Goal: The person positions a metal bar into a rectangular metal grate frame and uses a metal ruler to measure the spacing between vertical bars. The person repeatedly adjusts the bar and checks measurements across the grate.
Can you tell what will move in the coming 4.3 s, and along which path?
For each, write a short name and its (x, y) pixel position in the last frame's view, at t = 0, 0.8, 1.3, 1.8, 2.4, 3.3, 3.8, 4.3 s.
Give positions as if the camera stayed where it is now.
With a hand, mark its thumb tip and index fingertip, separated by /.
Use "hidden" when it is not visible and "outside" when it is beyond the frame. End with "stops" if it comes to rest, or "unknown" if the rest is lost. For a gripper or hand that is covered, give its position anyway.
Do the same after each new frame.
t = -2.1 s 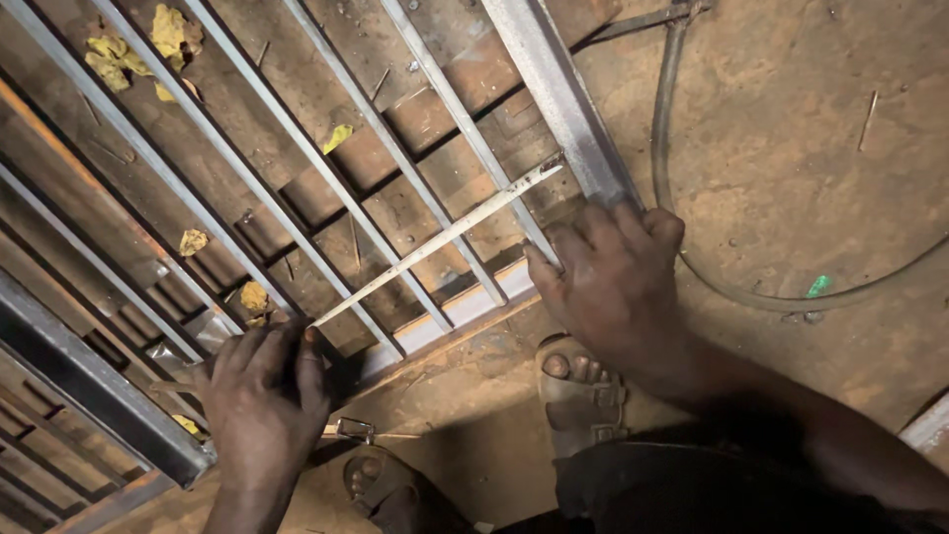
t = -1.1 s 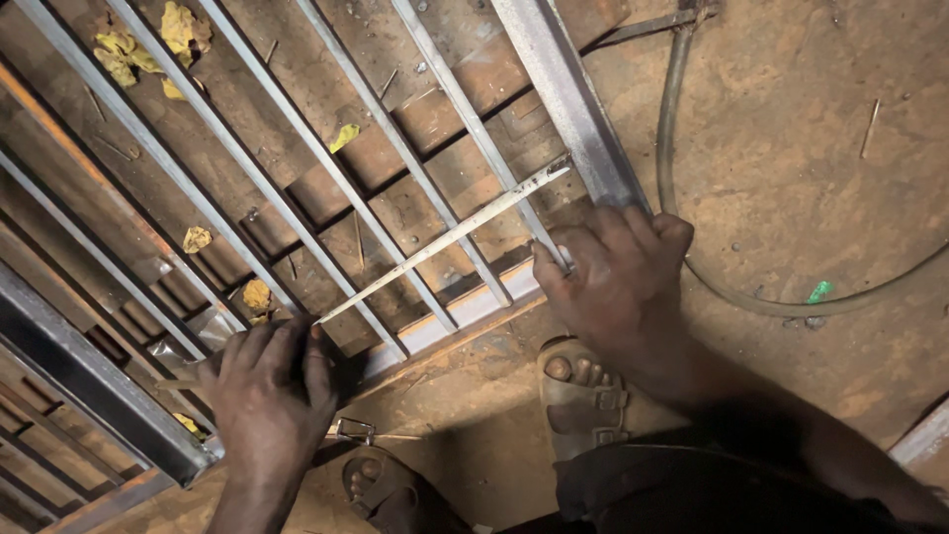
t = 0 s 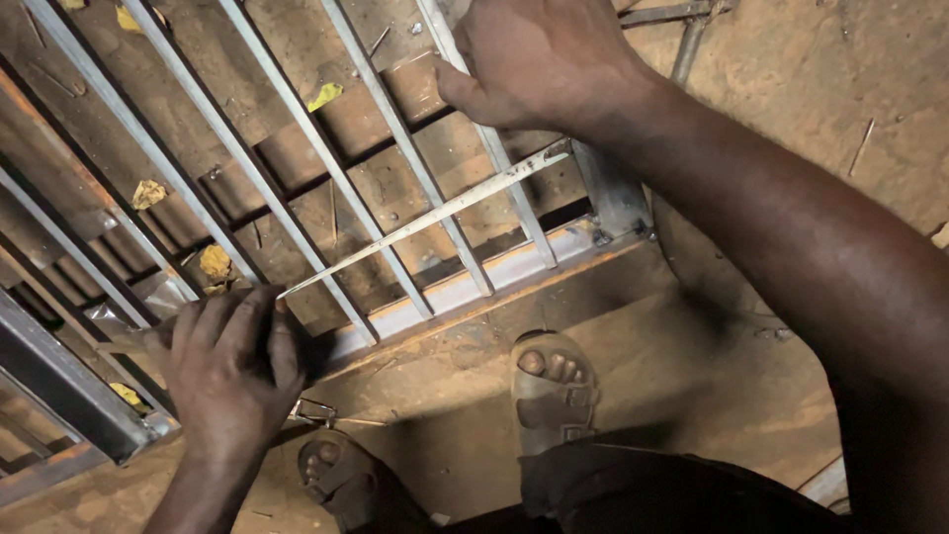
white measuring tape strip: (397, 236) (389, 246) (397, 240) (399, 242) (400, 244) (337, 265) (358, 256) (358, 251)
grey square metal bar: (480, 119) (486, 122) (483, 127) (482, 126) (482, 128) hidden hidden (526, 200)
left hand: (275, 328)/(261, 293) (275, 338)/(258, 312) (275, 331)/(261, 302) (280, 332)/(268, 302) (284, 332)/(268, 305) (219, 353)/(212, 338) (244, 339)/(235, 316) (246, 332)/(238, 317)

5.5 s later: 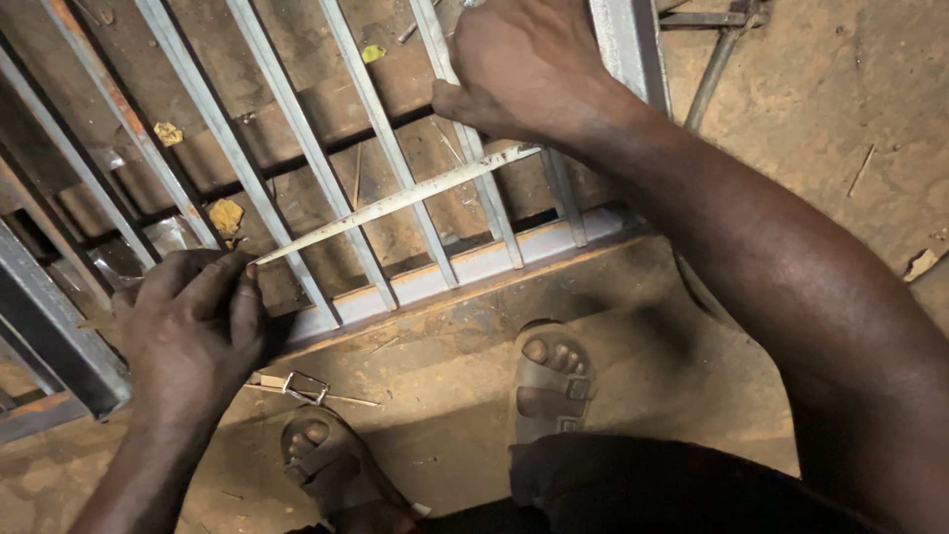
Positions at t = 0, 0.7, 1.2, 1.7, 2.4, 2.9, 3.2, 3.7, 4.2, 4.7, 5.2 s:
white measuring tape strip: (371, 212) (373, 219) (330, 239) (334, 239) (332, 239) (328, 240) (331, 241) (335, 242) (335, 246) (335, 246) (302, 259)
grey square metal bar: (466, 126) (468, 128) (474, 134) (479, 146) (501, 204) stops
grey square metal bar: (387, 136) (387, 136) (387, 136) (387, 136) (404, 164) (401, 148) (398, 140) (406, 137) (408, 137) (410, 137) (421, 142)
left hand: (248, 281)/(240, 264) (252, 286)/(244, 261) (199, 303)/(193, 289) (213, 309)/(209, 288) (214, 305)/(208, 283) (210, 304)/(204, 288) (213, 303)/(206, 289) (215, 311)/(208, 287) (215, 314)/(210, 290) (216, 315)/(211, 290) (169, 326)/(166, 301)
right hand: (444, 95)/(488, 95) (438, 96)/(492, 102) (449, 97)/(499, 95) (445, 97)/(495, 84) (394, 130)/(456, 143) (397, 137)/(452, 142) (402, 137)/(449, 141) (406, 135)/(455, 139) (409, 136)/(462, 141) (408, 136)/(463, 140) (410, 146)/(467, 144)

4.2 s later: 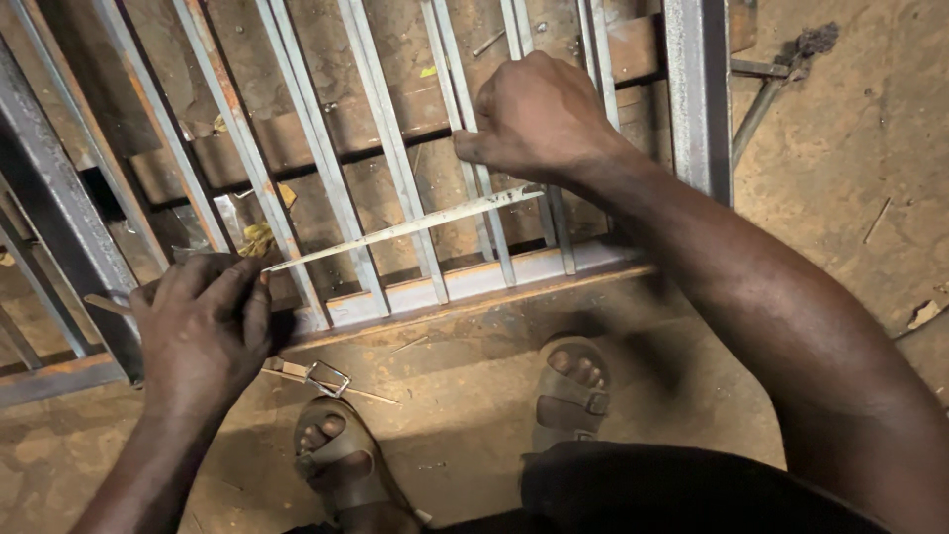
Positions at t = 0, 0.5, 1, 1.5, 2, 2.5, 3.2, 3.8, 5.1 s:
white measuring tape strip: (378, 236) (378, 236) (346, 244) (337, 249) (334, 249) (333, 244) (332, 244) (336, 247) (338, 250)
grey square metal bar: (472, 136) (472, 137) (481, 143) (485, 164) (499, 234) stops
grey square metal bar: (394, 145) (394, 145) (394, 145) (394, 145) (400, 190) (403, 185) (396, 140) (402, 149) (404, 150)
left hand: (259, 289)/(255, 265) (259, 290)/(257, 266) (215, 296)/(214, 272) (212, 311)/(219, 279) (214, 310)/(216, 277) (212, 309)/(210, 281) (210, 305)/(210, 272) (213, 308)/(214, 275) (218, 311)/(215, 281)
right hand: (468, 136)/(519, 146) (467, 136)/(520, 145) (468, 146)/(523, 149) (459, 145)/(507, 141) (400, 174)/(463, 182) (410, 176)/(460, 181) (404, 169)/(449, 177) (415, 178)/(461, 178) (427, 189)/(462, 180)

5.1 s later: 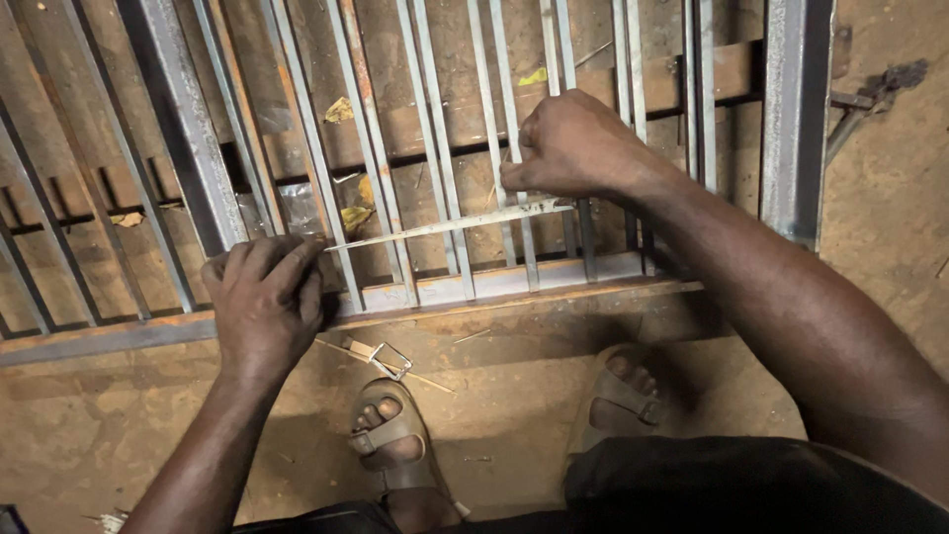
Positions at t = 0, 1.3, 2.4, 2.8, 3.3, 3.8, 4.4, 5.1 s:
white measuring tape strip: (424, 230) (372, 255) (384, 245) stops
grey square metal bar: (513, 139) (532, 237) stops
grey square metal bar: (442, 145) (442, 145) (462, 187) (458, 186) (472, 193) stops
left hand: (312, 274)/(314, 245) (266, 287)/(268, 271) stops
right hand: (517, 181)/(554, 175) (627, 161)/(677, 115) (453, 173)/(500, 188) (443, 165)/(486, 159) (455, 153)/(484, 133) (457, 155)/(484, 130) (457, 158)/(485, 138) (458, 159)/(484, 148)

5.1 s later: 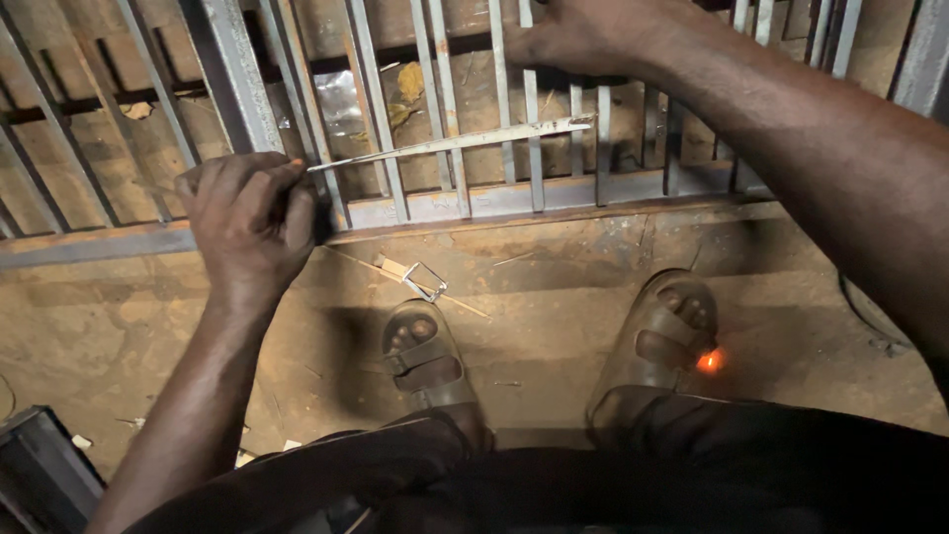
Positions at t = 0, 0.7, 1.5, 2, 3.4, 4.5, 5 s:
white measuring tape strip: (424, 147) (353, 139) (351, 154) (356, 156) (355, 157) (270, 152) (296, 151)
grey square metal bar: (531, 98) (533, 95) (544, 135) stops
rust-streaked square metal bar: (449, 105) (449, 105) (433, 132) (436, 135) (457, 132) (450, 128) (479, 147)
grey square metal bar: (378, 107) (378, 107) (378, 107) (378, 107) (378, 107) (378, 107) (356, 160)
left hand: (298, 187)/(295, 180) (215, 198)/(213, 191) (220, 204)/(225, 193) (220, 204)/(229, 193) (226, 204)/(233, 193) (124, 223)/(130, 216) (158, 211)/(167, 198)
right hand: (517, 46)/(546, 36) (510, 34)/(550, 67) (432, 42)/(468, 45) (434, 45)/(463, 52) (456, 44)/(476, 63) (414, 37)/(455, 59) (365, 44)/(419, 66)

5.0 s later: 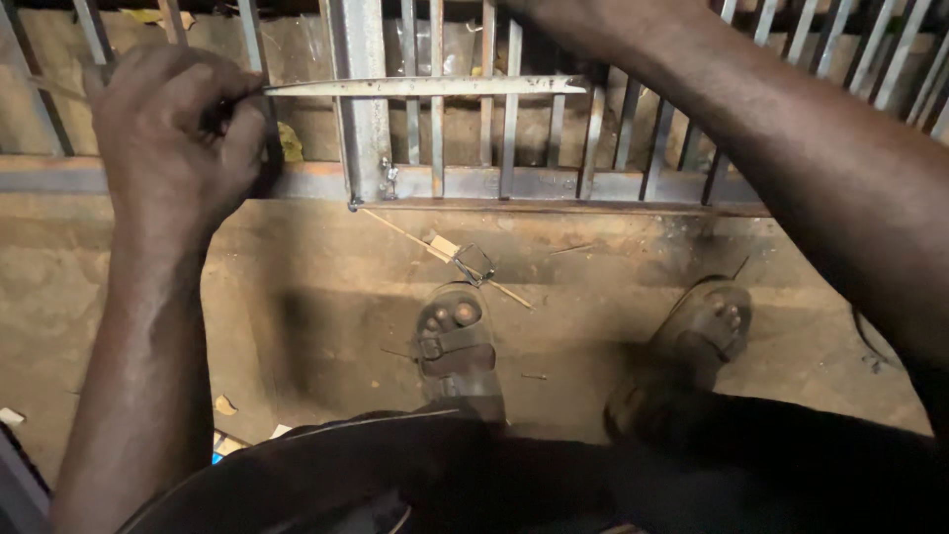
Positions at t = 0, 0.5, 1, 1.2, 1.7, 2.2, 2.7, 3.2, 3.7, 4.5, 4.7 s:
white measuring tape strip: (389, 88) (394, 87) (395, 90) (394, 89) (393, 93) (395, 92) (395, 91) (395, 93) (396, 84) (427, 78) (767, 67)
grey square metal bar: (512, 101) (520, 100) (526, 103) (528, 103) (528, 104) (529, 106) (530, 105) (526, 106) (481, 76) stops
left hand: (224, 125)/(240, 111) (227, 126)/(241, 115) (228, 125)/(245, 115) (228, 128)/(243, 117) (232, 127)/(245, 120) (230, 129)/(248, 120) (228, 131)/(245, 122) (233, 126)/(246, 119) (216, 125)/(228, 112) (608, 149)/(611, 159) (500, 188)/(486, 196)
right hand: outside/(538, 22) outside/(530, 18) outside/(545, 16) (526, 3)/(546, 13) (525, 4)/(543, 31) (527, 5)/(546, 37) (523, 3)/(540, 30) (528, 7)/(547, 39) (515, 6)/(539, 18) (718, 189)/(695, 104) (835, 152)/(828, 102)

